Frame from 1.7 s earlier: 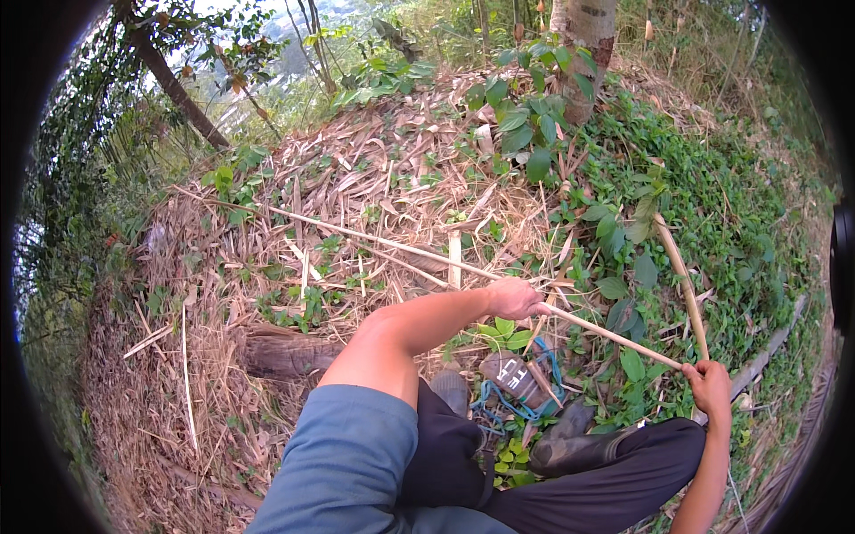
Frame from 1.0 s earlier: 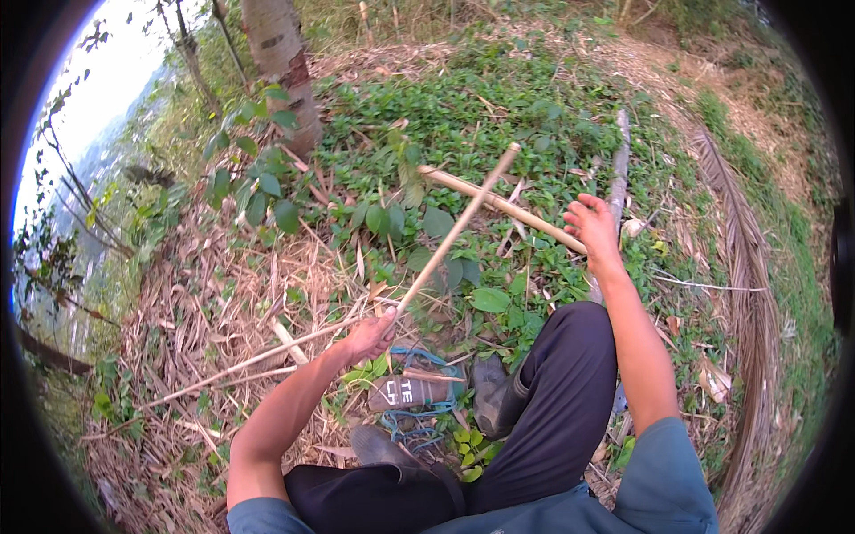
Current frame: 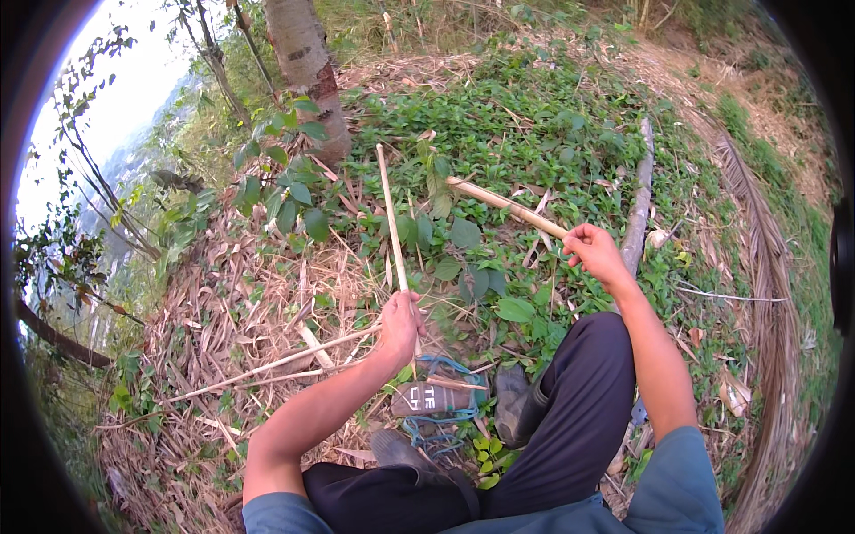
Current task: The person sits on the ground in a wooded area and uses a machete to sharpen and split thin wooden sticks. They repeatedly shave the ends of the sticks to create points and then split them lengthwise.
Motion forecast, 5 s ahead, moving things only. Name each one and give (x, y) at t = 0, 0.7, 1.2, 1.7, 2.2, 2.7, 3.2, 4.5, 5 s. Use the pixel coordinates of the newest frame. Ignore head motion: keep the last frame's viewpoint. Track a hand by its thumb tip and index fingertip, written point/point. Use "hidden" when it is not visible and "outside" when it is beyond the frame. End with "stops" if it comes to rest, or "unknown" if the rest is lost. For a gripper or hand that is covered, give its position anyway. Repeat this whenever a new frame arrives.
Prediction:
thin bamboo stick: (398, 254) (451, 255) (479, 299) (471, 319) (478, 245) (539, 321) (544, 337) (558, 355) (554, 360)
machete with holes in the blade: hidden hidden hidden hidden hidden (642, 407) (642, 412) (608, 334) (603, 334)
left hand: (404, 292)/(417, 299) (452, 330)/(470, 351) (416, 282)/(424, 286) (416, 297)/(407, 285) (413, 285)/(401, 293) (523, 324)/(515, 320) (537, 341)/(531, 338) (565, 351)/(554, 357) (574, 352)/(564, 357)
right hand: (566, 239)/(568, 241) (455, 256)/(451, 257) (466, 276)/(450, 289) (459, 307)/(448, 318) (581, 203)/(551, 204) (629, 435)/(638, 437) (610, 460)/(627, 448) (620, 368)/(631, 358) (617, 368)/(627, 357)

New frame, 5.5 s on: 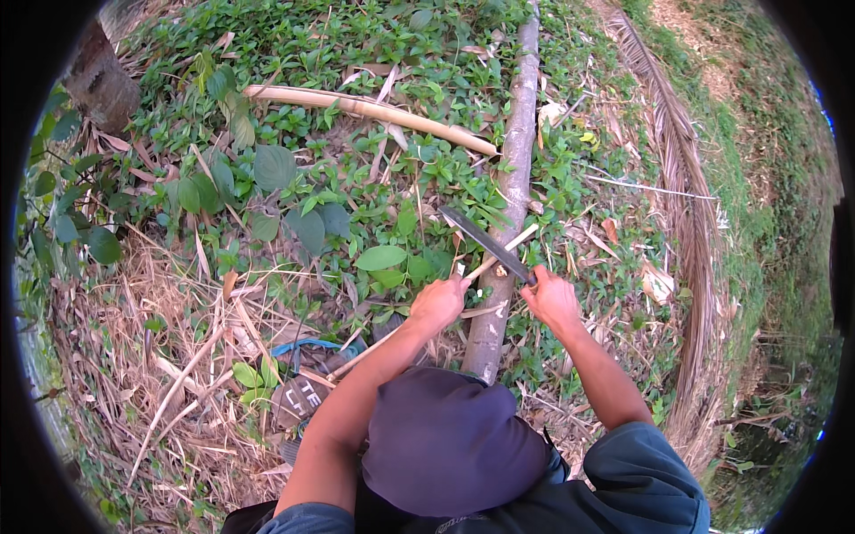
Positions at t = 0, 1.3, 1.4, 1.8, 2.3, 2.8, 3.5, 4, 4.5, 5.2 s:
machete with holes in the blade: (497, 250) (505, 245) (505, 247) (500, 247) (504, 234) (494, 243) (500, 232) (501, 244) (497, 249) (504, 247)

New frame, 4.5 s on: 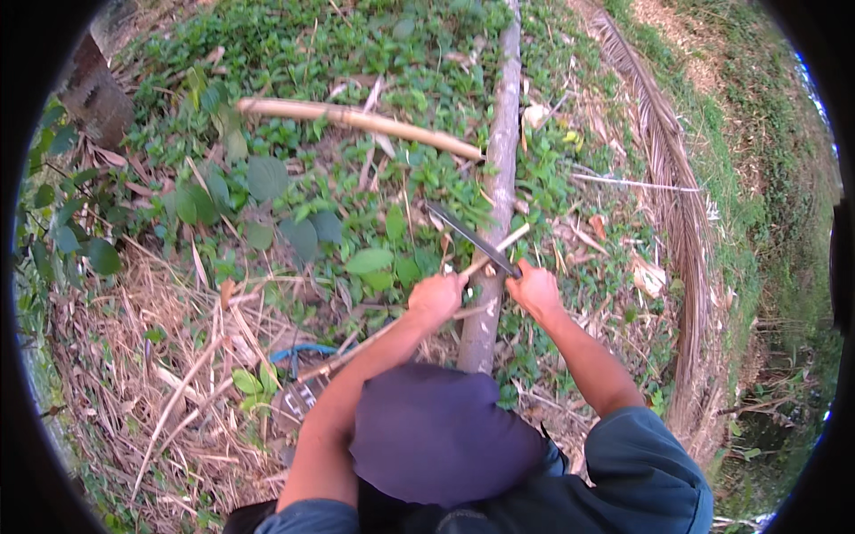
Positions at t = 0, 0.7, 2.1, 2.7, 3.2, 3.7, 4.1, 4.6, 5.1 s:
thin bamboo stick: (427, 304) (427, 297) (417, 280) (243, 283) (196, 328) (193, 332) (209, 337) (211, 331) (200, 359)
machete with holes in the blade: (484, 246) (491, 243) (555, 277) (628, 471) stops
left hand: (464, 279)/(449, 288) (458, 278)/(449, 281) (437, 271)/(428, 279) (289, 266)/(270, 264) (285, 278)/(266, 274) (284, 276)/(270, 272) (282, 256)/(270, 261) (291, 252)/(273, 260) (268, 305)/(247, 308)
right hand: (509, 278)/(520, 268) (517, 282)/(527, 277) (548, 316)/(564, 313) (386, 222)/(379, 184) (301, 265)/(321, 244) (293, 267)/(317, 242) (295, 247)/(318, 224) (320, 239)/(328, 232) (305, 272)/(314, 254)

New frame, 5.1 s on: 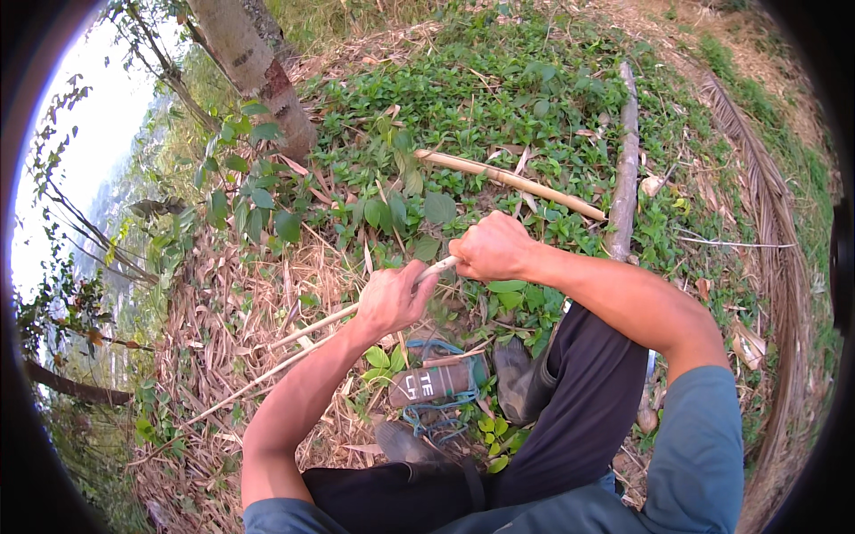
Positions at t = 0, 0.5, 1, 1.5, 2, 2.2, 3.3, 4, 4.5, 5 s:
thin bamboo stick: (367, 303) (382, 288) (355, 283) (400, 234) (359, 300) (385, 337) (366, 366) (367, 364) (389, 358) (439, 377)
machete with holes in the blade: (649, 380) (649, 380) (649, 380) (649, 380) (649, 380) (649, 380) (649, 380) (643, 355) (652, 350) (590, 275)
left hand: (434, 278)/(418, 279) (440, 297)/(426, 294) (424, 289)/(412, 273) (414, 238)/(410, 243) (444, 313)/(429, 301) (415, 344)/(403, 342) (350, 313)/(379, 324) (340, 285)/(363, 278) (435, 278)/(446, 279) (490, 293)/(495, 305)
right hand: (464, 265)/(472, 256) (457, 287)/(477, 270) (454, 291)/(466, 274) (432, 237)/(442, 230) (473, 309)/(475, 292) (494, 270)/(489, 250) (623, 240)/(619, 239) (636, 401)/(651, 391) (639, 380)/(640, 396) (582, 317)/(589, 306)

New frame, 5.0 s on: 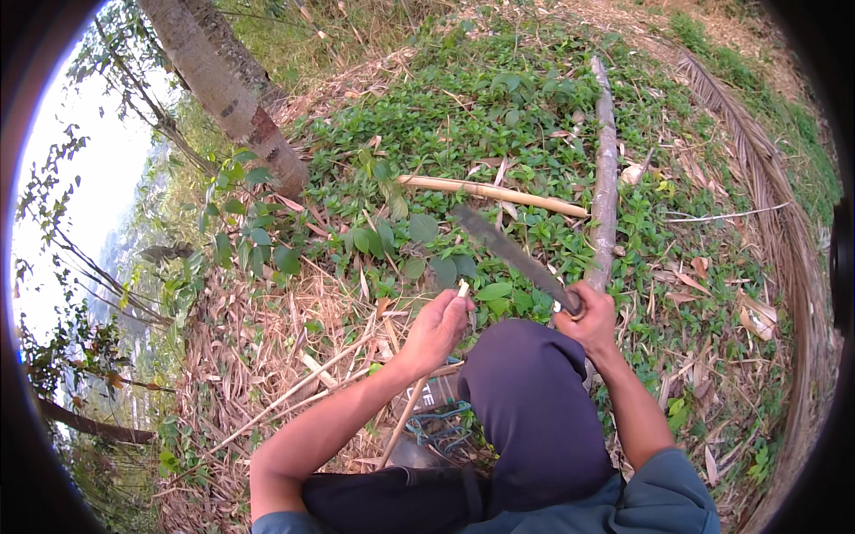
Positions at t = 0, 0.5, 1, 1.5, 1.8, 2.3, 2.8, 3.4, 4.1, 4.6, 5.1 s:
thin bamboo stick: (423, 379) (419, 395) (398, 407) (452, 290) (401, 406) (403, 362) (282, 429) hidden hidden hidden hidden
machete with holes in the blade: (524, 264) (421, 329) (409, 334) (427, 329) (432, 327) (549, 236) (72, 341) (288, 470) (306, 486) (313, 492) (320, 497)
left hand: (462, 297)/(471, 309) (461, 322)/(464, 313) (447, 338)/(451, 314) (471, 356)/(471, 316) (491, 346)/(468, 307) (433, 348)/(412, 349) (278, 404)/(280, 403) (317, 486)/(322, 481) (309, 466)/(301, 454) (303, 467)/(307, 458) (320, 484)/(315, 480)
right hand: (562, 312)/(568, 301) (494, 313)/(500, 297) (490, 314)/(493, 296) (492, 310)/(502, 291) (498, 308)/(506, 287) (580, 283)/(585, 288) (476, 190)/(485, 178) (299, 445)/(306, 426) (310, 438)/(306, 430) (312, 438)/(307, 431) (309, 440)/(306, 438)

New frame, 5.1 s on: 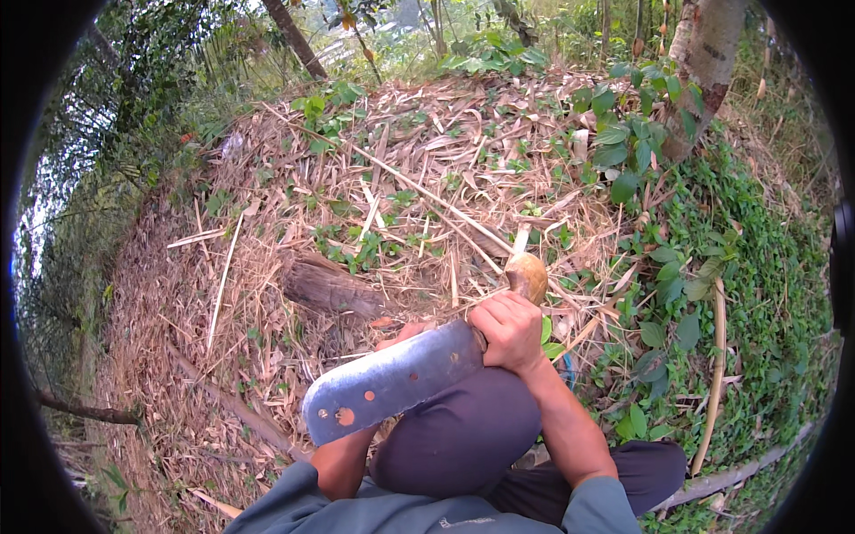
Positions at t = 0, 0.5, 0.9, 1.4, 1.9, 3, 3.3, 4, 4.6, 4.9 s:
thin bamboo stick: hidden (393, 434) (411, 412) (439, 376) (473, 327) (346, 371) (403, 355) (385, 353) (386, 354) (399, 358)
machete with holes in the blade: (414, 368) (494, 267) (496, 306) (466, 348) (446, 395) (472, 361) (561, 274) (456, 389) (453, 389) (466, 387)
left hand: (425, 353)/(425, 341) (398, 425)/(396, 420) (433, 323)/(439, 316) (449, 342)/(446, 307) (487, 347)/(480, 324) (486, 344)/(490, 313) (506, 325)/(501, 302) (497, 349)/(485, 324) (492, 349)/(480, 338) (501, 359)/(490, 342)
right hand: (477, 326)/(479, 322) (534, 286)/(544, 293) (539, 308)/(561, 304) (526, 321)/(545, 310) (521, 348)/(541, 335) (537, 323)/(556, 315) (540, 325)/(548, 324) (529, 351)/(551, 333) (533, 348)/(552, 335) (545, 343)/(562, 333)

